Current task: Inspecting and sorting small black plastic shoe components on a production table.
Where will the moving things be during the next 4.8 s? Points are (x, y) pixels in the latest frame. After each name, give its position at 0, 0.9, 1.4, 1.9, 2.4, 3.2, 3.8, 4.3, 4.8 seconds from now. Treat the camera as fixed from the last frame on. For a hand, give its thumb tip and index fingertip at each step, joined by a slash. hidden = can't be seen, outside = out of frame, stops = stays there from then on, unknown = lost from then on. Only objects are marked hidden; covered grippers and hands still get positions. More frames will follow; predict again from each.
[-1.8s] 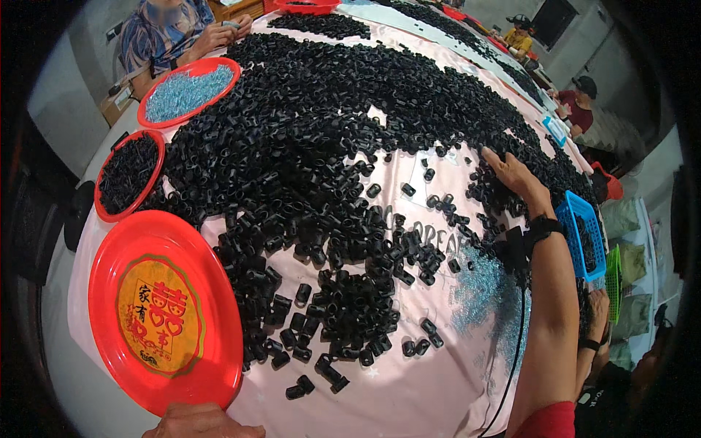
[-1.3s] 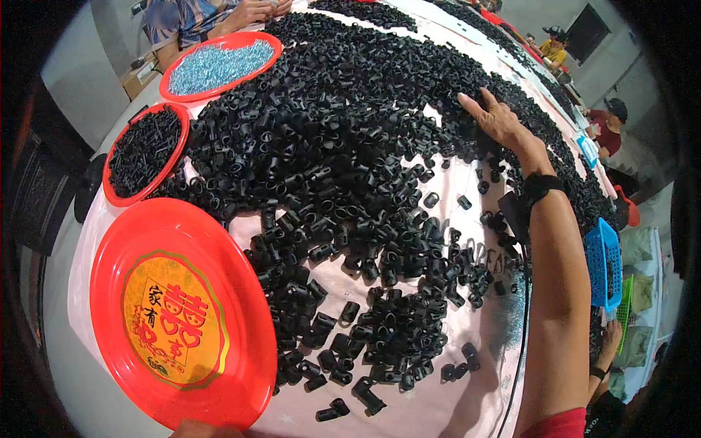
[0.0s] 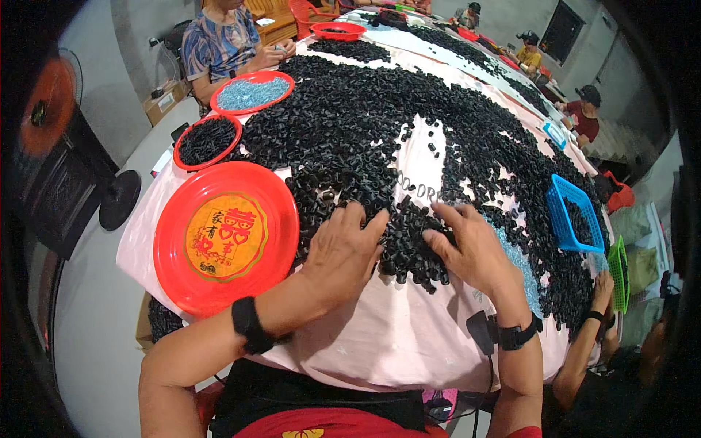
black plastic cord-lock housing: hidden hidden hidden hidden hidden (408, 266) hidden hidden (417, 245)
left hand: (377, 254)/(384, 218) (420, 323)/(445, 288) (420, 309)/(437, 281) (376, 361)/(399, 319) (372, 360)/(391, 318) (403, 286)/(409, 263) (414, 289)/(418, 272) (415, 201)/(420, 198) (420, 259)/(424, 235)
right hand: (427, 234)/(435, 208) (455, 222)/(459, 238) (466, 243)/(467, 243) (460, 247)/(462, 242) (466, 254)/(465, 248) (453, 243)/(446, 237) (435, 243)/(439, 246) (432, 239)/(435, 239) (435, 233)/(434, 222)

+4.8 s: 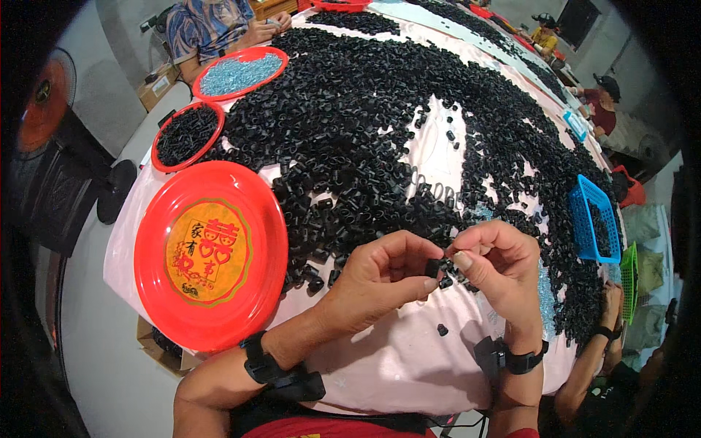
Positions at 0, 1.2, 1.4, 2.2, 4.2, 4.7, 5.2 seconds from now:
black plastic cord-lock housing: (433, 267) (425, 252) (432, 255) (433, 258) (429, 220) (413, 261) (399, 253)
left hand: (435, 285)/(441, 254) (421, 256)/(428, 243) (418, 252)/(427, 249) (421, 254)/(432, 253) (412, 204)/(416, 197) (404, 260)/(419, 252) (392, 250)/(407, 245)
right hand: (456, 256)/(456, 242) (444, 258)/(445, 246) (445, 260)/(445, 248) (450, 266)/(441, 247) (334, 397)/(335, 359) (454, 258)/(449, 241) (468, 275)/(463, 267)

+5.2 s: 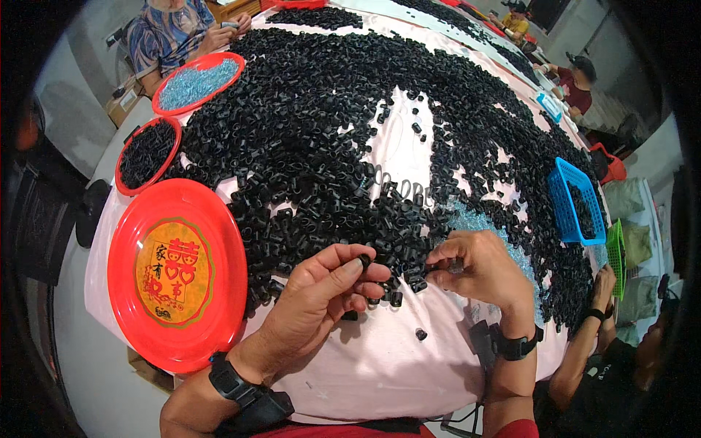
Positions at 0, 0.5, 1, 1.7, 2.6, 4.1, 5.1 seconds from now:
black plastic cord-lock housing: (364, 262) (380, 279) (380, 273) (380, 271) (381, 283) (386, 295) (385, 278)
small black plastic plunger: (430, 268) (420, 261) (400, 255) (395, 265) (407, 277) hidden hidden
left hand: (355, 260)/(371, 252) (370, 277)/(385, 267) (369, 277)/(377, 264) (367, 273)/(376, 261) (366, 278)/(383, 261) (377, 294)/(388, 287) (376, 279)/(386, 266)
right hand: (442, 274)/(437, 267) (424, 274)/(422, 255) (404, 261)/(395, 242) (401, 267)/(392, 255) (413, 278)/(406, 262) (469, 252)/(467, 249) (438, 270)/(424, 260)

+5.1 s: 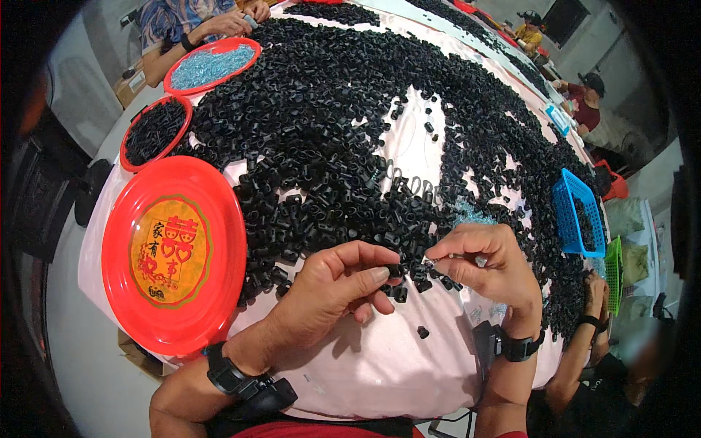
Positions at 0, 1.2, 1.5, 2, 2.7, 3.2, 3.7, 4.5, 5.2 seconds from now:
black plastic cord-lock housing: (393, 270) (396, 269) (399, 270) (367, 233) (396, 264) (394, 265) (390, 267) (390, 272) (393, 274)
small black plastic plunger: hidden hidden hidden (401, 289) (410, 255) (404, 258) (402, 261) (398, 269) hidden
left hand: (384, 271)/(394, 259) (385, 275)/(397, 258) (388, 274)/(400, 259) (350, 234)/(366, 221) (388, 269)/(398, 256) (390, 271)/(395, 260) (385, 272)/(392, 261) (387, 279)/(390, 269) (384, 280)/(387, 273)
right hand: (445, 267)/(432, 255) (428, 271)/(403, 254) (426, 272)/(402, 256) (412, 292)/(408, 281) (413, 264)/(407, 244) (408, 265)/(404, 245) (409, 270)/(405, 252) (406, 276)/(401, 263) (404, 278)/(398, 266)

